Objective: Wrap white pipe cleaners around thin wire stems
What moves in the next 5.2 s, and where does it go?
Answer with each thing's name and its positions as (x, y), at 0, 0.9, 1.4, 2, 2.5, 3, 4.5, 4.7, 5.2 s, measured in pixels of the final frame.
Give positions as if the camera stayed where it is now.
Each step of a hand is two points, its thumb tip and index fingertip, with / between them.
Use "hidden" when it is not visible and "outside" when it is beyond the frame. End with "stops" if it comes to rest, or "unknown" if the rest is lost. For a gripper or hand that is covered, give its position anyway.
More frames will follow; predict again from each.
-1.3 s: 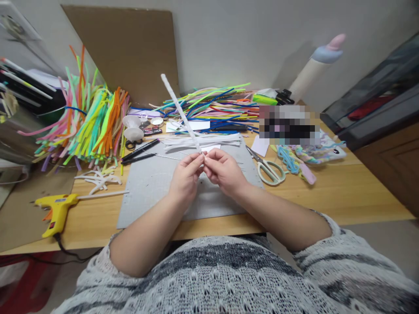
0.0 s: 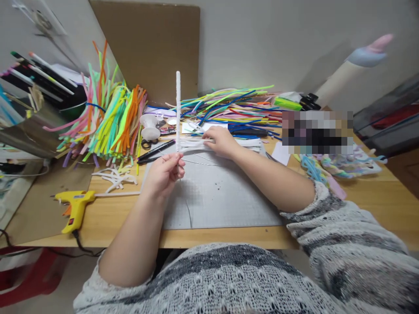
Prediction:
wire stem half wrapped in white pipe cleaner: (179, 148) (200, 162) (215, 170) (219, 170) (219, 175) (220, 175) (222, 170) (233, 167) (284, 121)
white pipe cleaner: (216, 142) (237, 147) (246, 162) (244, 164) (244, 168) (244, 169) (262, 163) (283, 164) (390, 142)
left hand: (183, 155)/(183, 156) (201, 168)/(203, 169) (214, 177)/(216, 179) (220, 180)/(218, 182) (219, 179)/(221, 183) (218, 180)/(221, 183) (222, 178)/(217, 184) (232, 178)/(227, 185) (277, 130)/(270, 139)
right hand: (205, 142)/(203, 141) (222, 157)/(217, 157) (225, 173)/(221, 173) (223, 174)/(219, 175) (226, 170)/(220, 176) (227, 172)/(220, 177) (233, 176)/(227, 173) (245, 176)/(239, 172) (313, 136)/(290, 131)

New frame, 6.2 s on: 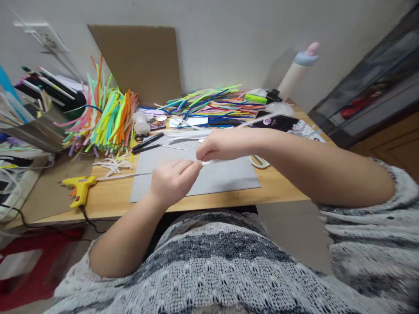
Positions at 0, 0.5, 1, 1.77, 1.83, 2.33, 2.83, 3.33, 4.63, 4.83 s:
wire stem half wrapped in white pipe cleaner: (203, 163) (202, 154) (198, 140) (196, 143) (197, 144) (206, 162) (200, 152) (199, 143) (197, 157) (198, 155)
white pipe cleaner: (244, 126) (209, 126) (213, 155) (211, 158) (211, 157) (234, 134) (207, 132) (209, 160) (206, 155) (205, 153)
left hand: (198, 171)/(203, 168) (194, 162)/(198, 160) (193, 148)/(194, 150) (193, 150)/(193, 151) (192, 152)/(193, 152) (196, 170)/(206, 165) (191, 156)/(198, 155) (195, 148)/(197, 147) (190, 153)/(194, 156) (193, 152)/(194, 154)
right hand: (206, 160)/(206, 166) (201, 140)/(201, 144) (201, 154)/(195, 151) (203, 156)/(198, 158) (204, 157)/(200, 159) (204, 155)/(201, 159) (198, 141)/(199, 142) (203, 156)/(199, 160) (198, 152)/(204, 159) (199, 154)/(204, 158)

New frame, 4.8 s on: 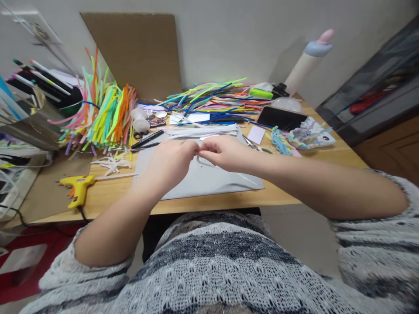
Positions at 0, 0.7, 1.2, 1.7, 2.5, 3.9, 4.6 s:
wire stem half wrapped in white pipe cleaner: (199, 156) (207, 139) (208, 150) (208, 150) (208, 144) (212, 139) (206, 147)
white pipe cleaner: (207, 154) (202, 148) (163, 84) (205, 121) (193, 153) (194, 148) (156, 129)
left hand: (194, 152)/(195, 154) (208, 140)/(206, 149) (207, 136)/(207, 140) (207, 145)/(210, 143) (200, 154)/(205, 148) (201, 145)/(205, 144) (205, 137)/(205, 140)
right hand: (200, 154)/(205, 160) (208, 133)/(210, 138) (207, 150)/(208, 156) (209, 150)/(211, 156) (209, 140)/(209, 148) (214, 137)/(214, 147) (207, 153)/(213, 159)

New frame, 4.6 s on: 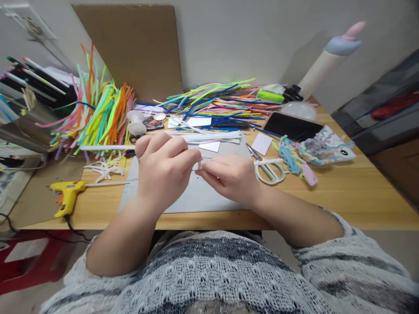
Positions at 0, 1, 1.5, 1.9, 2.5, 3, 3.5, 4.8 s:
wire stem half wrapped in white pipe cleaner: (200, 165) (204, 157) (203, 160) (206, 156) (194, 165) (192, 162) (193, 163) (200, 159)
white pipe cleaner: (137, 147) (185, 173) (129, 132) (183, 119) (180, 143) (176, 147) (176, 148) (176, 124)
left hand: (198, 157)/(198, 159) (197, 169)/(203, 168) (189, 161)/(190, 162) (200, 163)/(198, 145) (193, 162)/(193, 167) (189, 156)/(189, 165) (190, 158)/(191, 166) (186, 166)/(194, 158)
right hand: (200, 173)/(208, 177) (207, 155)/(208, 162) (205, 162)/(214, 172) (205, 157)/(212, 166) (195, 167)/(195, 174) (193, 166)/(193, 171) (193, 166)/(196, 172) (198, 160)/(202, 165)

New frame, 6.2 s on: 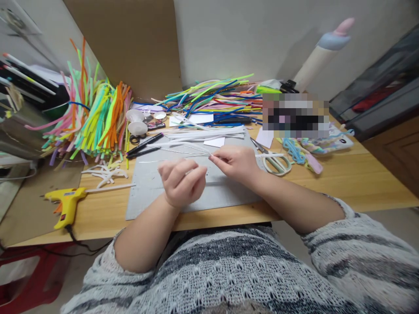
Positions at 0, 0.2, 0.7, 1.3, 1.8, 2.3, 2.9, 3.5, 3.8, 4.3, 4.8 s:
wire stem half wrapped in white pipe cleaner: (209, 156) (212, 155) (210, 159) (210, 156) (213, 153) (215, 158) (211, 159) (212, 162) (210, 166) (209, 157) (210, 168)
white pipe cleaner: (180, 167) (192, 134) (187, 152) (176, 164) (195, 129) (195, 141) (191, 161) (194, 166) (193, 166) (192, 164) (193, 170)
left hand: (201, 170)/(206, 169) (205, 166)/(210, 168) (209, 158)/(208, 162) (204, 155)/(204, 160) (200, 167)/(207, 165) (209, 163)/(201, 151) (212, 163)/(210, 159) (210, 162)/(209, 163) (208, 165)/(207, 165) (205, 155)/(203, 159) (211, 166)/(208, 167)
right hand: (211, 157)/(211, 160) (214, 156)/(214, 162) (212, 163)/(209, 171) (213, 159)/(211, 158) (215, 154)/(217, 159) (212, 159)/(215, 164) (212, 161)/(214, 164) (214, 161)/(211, 171) (214, 172)/(213, 177) (217, 165)/(211, 161) (210, 169)/(209, 176)

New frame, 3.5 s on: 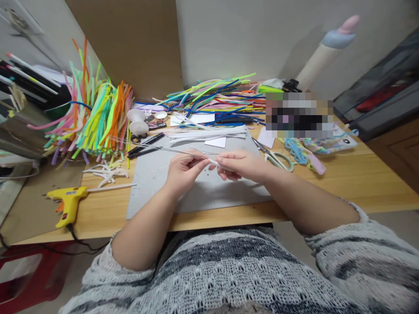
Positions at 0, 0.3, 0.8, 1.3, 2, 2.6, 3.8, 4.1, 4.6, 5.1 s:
white pipe cleaner: (195, 166) (194, 166) (193, 164) (194, 170) (194, 168) (192, 178) (193, 174) stops
right hand: (215, 162)/(212, 171) (216, 172)/(214, 178) (219, 165)/(213, 161) (211, 169)/(210, 176) (215, 163)/(217, 170) (212, 165)/(213, 171) (211, 166)/(215, 172) (214, 166)/(215, 173) (215, 165)/(218, 173) (211, 170)/(217, 177)

